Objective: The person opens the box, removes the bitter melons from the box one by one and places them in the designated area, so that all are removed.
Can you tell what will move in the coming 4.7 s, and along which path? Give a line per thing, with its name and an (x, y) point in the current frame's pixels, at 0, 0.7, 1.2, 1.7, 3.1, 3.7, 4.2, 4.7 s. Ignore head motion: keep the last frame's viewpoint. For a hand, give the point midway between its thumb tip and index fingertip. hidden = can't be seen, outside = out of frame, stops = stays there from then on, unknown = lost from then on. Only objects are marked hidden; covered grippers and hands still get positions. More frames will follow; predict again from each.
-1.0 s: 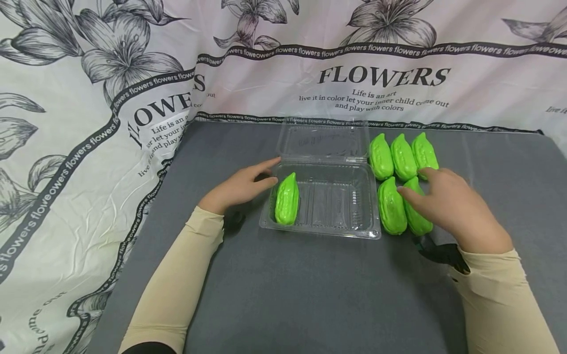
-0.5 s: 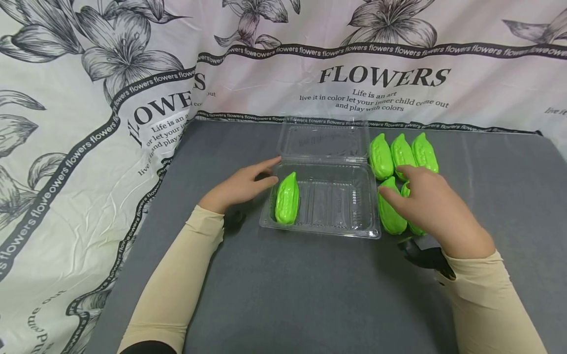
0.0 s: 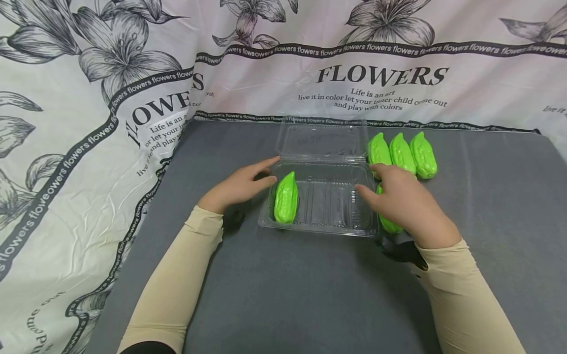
green bitter melon: (286, 199) (286, 199) (286, 199) (286, 199) (287, 199) (286, 198) (289, 196) (297, 192)
right hand: (367, 177) (352, 177) (334, 181) (319, 181) (289, 202) (292, 207) (294, 205) (301, 199)

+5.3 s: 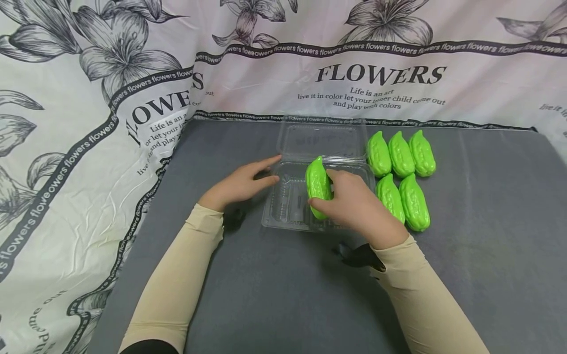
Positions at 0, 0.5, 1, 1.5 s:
green bitter melon: (318, 188) (337, 187) (359, 186) (376, 188)
right hand: (322, 187) (339, 189) (361, 188) (381, 186)

